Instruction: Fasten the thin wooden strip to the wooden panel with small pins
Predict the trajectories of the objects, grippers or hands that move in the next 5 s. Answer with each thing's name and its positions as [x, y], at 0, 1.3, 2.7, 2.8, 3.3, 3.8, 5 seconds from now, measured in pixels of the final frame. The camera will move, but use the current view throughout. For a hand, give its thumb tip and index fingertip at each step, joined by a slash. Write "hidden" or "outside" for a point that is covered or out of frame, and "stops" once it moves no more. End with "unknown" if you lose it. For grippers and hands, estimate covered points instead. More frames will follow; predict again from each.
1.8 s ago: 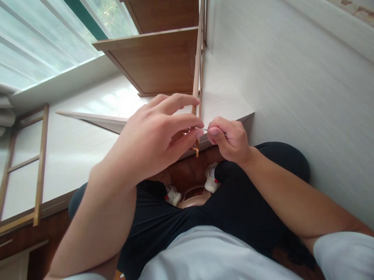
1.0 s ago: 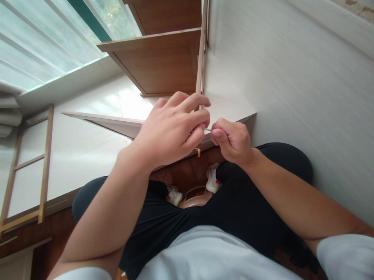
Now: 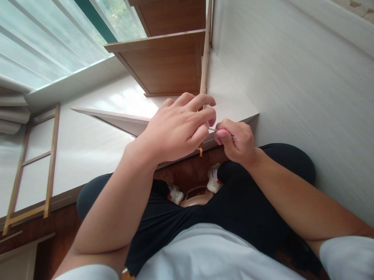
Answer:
left hand: [206, 125]/[212, 130] [207, 126]/[210, 130] [210, 126]/[206, 135] [212, 124]/[208, 133] [208, 114]/[217, 115] [208, 114]/[217, 117] [208, 111]/[217, 116]

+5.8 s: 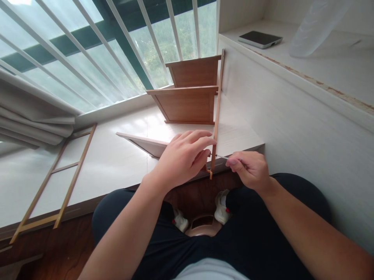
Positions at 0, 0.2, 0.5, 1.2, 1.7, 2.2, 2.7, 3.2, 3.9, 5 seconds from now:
left hand: [206, 150]/[215, 146] [205, 154]/[209, 153] [206, 153]/[207, 154] [207, 153]/[207, 154] [209, 153]/[210, 153] [209, 153]/[210, 154] [212, 155]/[214, 151] stops
right hand: [229, 159]/[228, 169] [230, 159]/[228, 168] [231, 157]/[231, 173] [231, 153]/[242, 175] [231, 159]/[237, 171] [229, 159]/[229, 163] [228, 161]/[228, 167] [228, 154]/[230, 174] [233, 150]/[240, 178] [229, 160]/[229, 163]

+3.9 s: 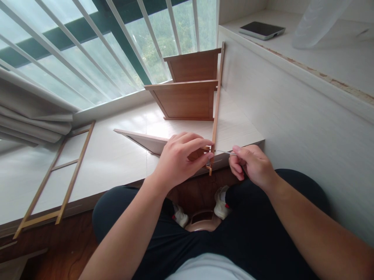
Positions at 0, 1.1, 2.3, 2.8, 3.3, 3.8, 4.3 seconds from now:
right hand: [232, 146]/[239, 174] [228, 157]/[228, 159] [228, 147]/[232, 171] [228, 153]/[232, 168] [230, 155]/[234, 164] [227, 157]/[229, 161] [229, 147]/[238, 169]

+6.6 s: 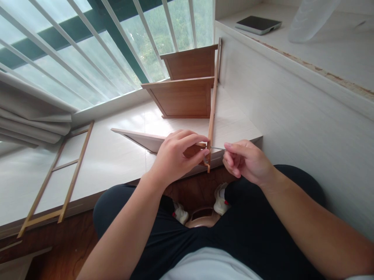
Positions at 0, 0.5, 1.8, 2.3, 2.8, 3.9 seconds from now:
right hand: [223, 144]/[231, 167] [223, 145]/[235, 166] [223, 151]/[235, 167] [224, 153]/[231, 160] [224, 154]/[229, 158] [223, 158]/[227, 163]

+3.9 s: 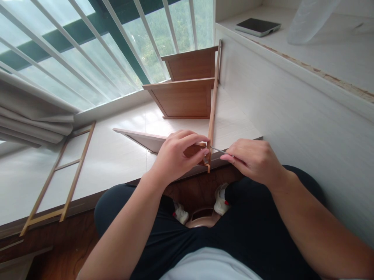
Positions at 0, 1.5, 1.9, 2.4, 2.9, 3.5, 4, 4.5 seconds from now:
small metal hex key: [221, 152] [225, 145] [222, 147] stops
right hand: [222, 158]/[227, 162] [228, 142]/[239, 162] [224, 151]/[228, 156] [223, 154]/[226, 156] [224, 155]/[225, 155] [223, 155]/[224, 156] [222, 143]/[227, 164] [223, 144]/[233, 164]

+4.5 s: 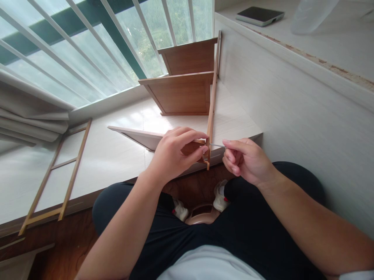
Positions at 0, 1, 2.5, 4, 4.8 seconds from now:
right hand: [222, 141]/[233, 162] [222, 148]/[222, 150] [221, 141]/[219, 159] [221, 150]/[219, 147] [224, 148]/[215, 148]

